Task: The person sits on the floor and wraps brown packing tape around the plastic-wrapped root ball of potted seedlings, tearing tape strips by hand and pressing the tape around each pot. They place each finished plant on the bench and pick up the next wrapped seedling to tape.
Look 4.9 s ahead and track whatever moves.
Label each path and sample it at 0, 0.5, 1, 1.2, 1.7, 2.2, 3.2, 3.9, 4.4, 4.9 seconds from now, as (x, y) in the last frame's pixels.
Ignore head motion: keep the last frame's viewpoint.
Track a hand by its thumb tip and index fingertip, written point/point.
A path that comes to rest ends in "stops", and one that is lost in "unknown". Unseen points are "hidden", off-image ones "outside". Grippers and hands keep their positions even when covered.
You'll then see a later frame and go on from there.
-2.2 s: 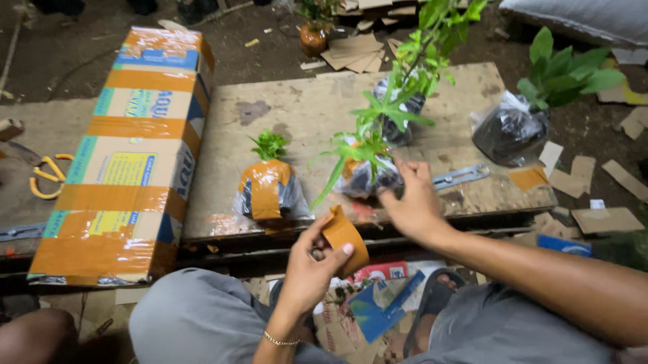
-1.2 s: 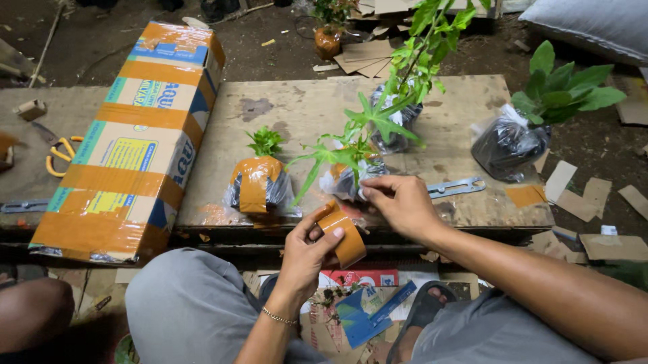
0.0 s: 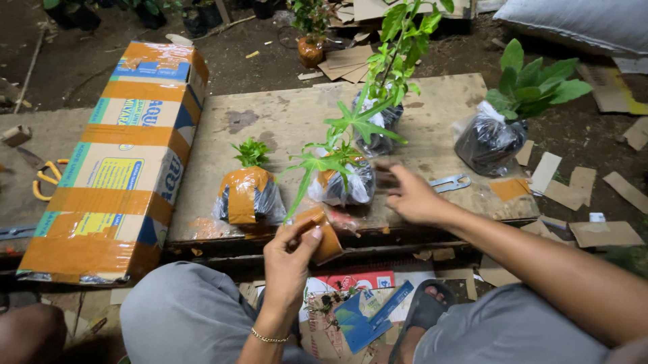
roll of brown packing tape: (321, 236) (331, 238) (352, 258) (353, 265) (370, 244) (407, 246) (400, 198) (399, 182) (396, 184) (383, 186)
left hand: (321, 235)/(317, 217) (327, 246)/(314, 217) (321, 233)/(325, 232) (313, 230)/(324, 234) (333, 227)/(333, 236) (305, 219)/(306, 229) (303, 179)/(303, 190) (307, 177)/(308, 188) (308, 180)/(306, 190) (315, 179)/(311, 189)
right hand: (387, 199)/(372, 166) (377, 252)/(371, 220) (380, 280)/(378, 262) (382, 290)/(369, 275) (365, 224)/(375, 235) (379, 226)/(357, 193) (375, 181)/(335, 142) (379, 179)/(395, 148) (382, 179)/(393, 170) (371, 179)/(381, 172)

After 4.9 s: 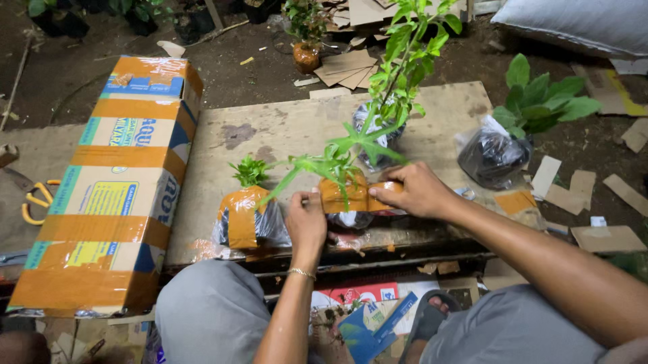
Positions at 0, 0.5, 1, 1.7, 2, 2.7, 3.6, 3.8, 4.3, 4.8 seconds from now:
roll of brown packing tape: (385, 198) (369, 220) (354, 264) (372, 259) (371, 259) (367, 263) (360, 266) (370, 280) (367, 238) (379, 232)
blue-grey utility knife: (464, 193) (464, 193) (464, 193) (426, 203) (411, 229) (423, 221) (448, 207) stops
left hand: (315, 191)/(311, 200) (348, 215)/(323, 177) (358, 206)/(336, 161) (355, 242)/(346, 231) (357, 243)/(343, 223) (351, 243)/(357, 235) (360, 241)/(365, 238) (364, 261)/(363, 263) (340, 242)/(345, 227) (344, 243)/(350, 234)
right hand: (373, 192)/(383, 184) (374, 229)/(368, 213) (352, 251)/(358, 260) (447, 210)/(438, 193) (444, 234)/(418, 215) (462, 214)/(448, 202) (338, 217)/(350, 171) (342, 220)/(356, 189) (387, 272)/(379, 230) (399, 253)/(385, 218)

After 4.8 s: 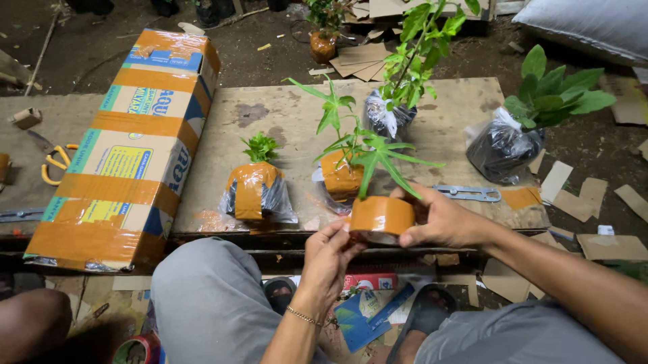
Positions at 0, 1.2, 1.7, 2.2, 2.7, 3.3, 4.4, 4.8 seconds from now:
roll of brown packing tape: (382, 219) (406, 187) (403, 176) (402, 180) (384, 189) (350, 211) (371, 221) (368, 225)
blue-grey utility knife: (466, 193) (466, 193) (466, 193) (466, 193) (466, 193) (466, 193) (438, 189) (411, 189)
left hand: (346, 228)/(353, 220) (332, 187)/(305, 184) (324, 175)/(298, 174) (312, 178)/(313, 176) (347, 181)/(321, 156) (353, 180)/(356, 154) (352, 205)/(350, 203) (364, 211)/(351, 199)
right hand: (399, 240)/(389, 206) (390, 174)/(402, 166) (389, 161)/(396, 154) (385, 172)/(392, 162) (376, 183)/(376, 178) (347, 225)/(343, 221) (455, 196)/(449, 175) (452, 205)/(430, 186)

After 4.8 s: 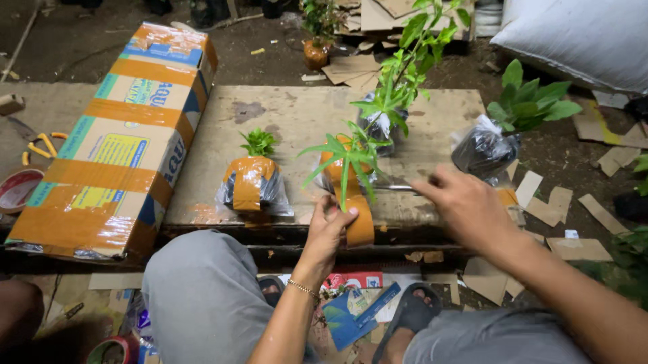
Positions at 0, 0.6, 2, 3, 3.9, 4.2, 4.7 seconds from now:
roll of brown packing tape: (358, 223) (361, 225) (329, 234) (325, 230) (367, 283) (357, 254) (412, 184)
blue-grey utility knife: (402, 186) (396, 191) (445, 204) stops
left hand: (355, 210)/(342, 199) (356, 208)/(353, 202) (337, 205)/(342, 212) (314, 225)/(310, 206) (327, 244)/(342, 254) (332, 244)/(336, 244) (319, 210)/(324, 216)
right hand: (438, 205)/(418, 186) (423, 203)/(420, 193) (331, 189)/(324, 174) (371, 198)/(372, 186) (409, 314)/(390, 298) (393, 276)/(387, 266) (404, 183)/(402, 165)

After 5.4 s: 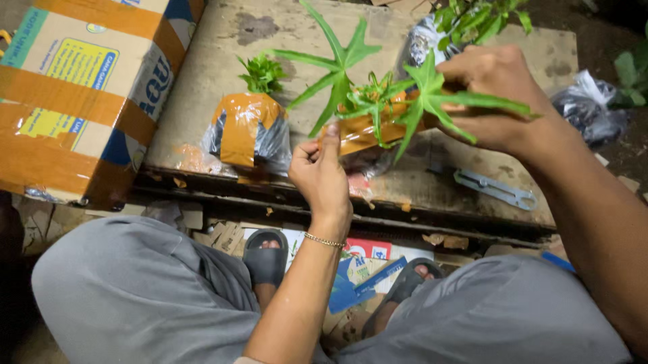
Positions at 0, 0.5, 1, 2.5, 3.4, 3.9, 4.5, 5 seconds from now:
roll of brown packing tape: (443, 103) (451, 111) (435, 127) (382, 210) (403, 214) (406, 216) (400, 217) (367, 234)
bagged seedling with star-shaped leaves: (371, 129) (371, 129) (376, 120) (392, 127) (390, 124) (390, 124) (390, 124) (385, 127)
blue-grey utility knife: (490, 188) (490, 188) (490, 188) (490, 188) (481, 161) (485, 152) (494, 170) (502, 185)
left hand: (331, 129)/(327, 147) (338, 124)/(346, 135) (365, 145)/(346, 119) (406, 160)/(393, 100) (397, 191)/(392, 174) (401, 192)/(392, 182) (399, 192)/(402, 185) (385, 215)/(394, 219)
right hand: (434, 103)/(444, 95) (438, 107)/(435, 96) (435, 109)/(422, 107) (383, 218)/(386, 230) (495, 185)/(495, 154) (452, 178)/(437, 160) (423, 157)/(445, 109) (375, 165)/(399, 100)

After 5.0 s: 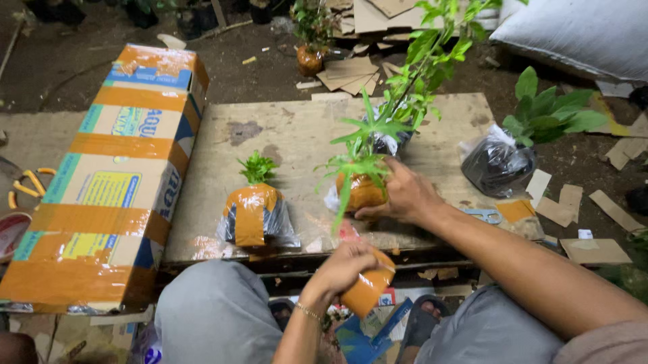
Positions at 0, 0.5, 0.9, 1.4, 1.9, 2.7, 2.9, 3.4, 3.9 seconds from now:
roll of brown packing tape: (369, 284) (334, 275) (245, 205) (216, 189) (255, 203) (239, 209) (253, 206) (307, 206) (275, 164)
bagged seedling with star-shaped leaves: (361, 188) (355, 188) (358, 185) (360, 196) (361, 203) (326, 213) (320, 210) (340, 215) (321, 213)
left hand: (380, 263)/(389, 264) (340, 254)/(355, 246) (218, 174)/(232, 161) (186, 171)/(199, 158) (230, 174)/(249, 163) (208, 181)/(221, 176) (226, 181)/(242, 171) (294, 175)/(306, 166) (273, 161)/(248, 139)
right hand: (361, 220)/(367, 163) (387, 186)/(364, 177) (379, 218)/(386, 162) (354, 211)/(371, 174) (360, 199)/(365, 169) (331, 239)/(332, 199) (320, 231)/(313, 204) (349, 218)/(332, 193) (331, 241)/(316, 194)

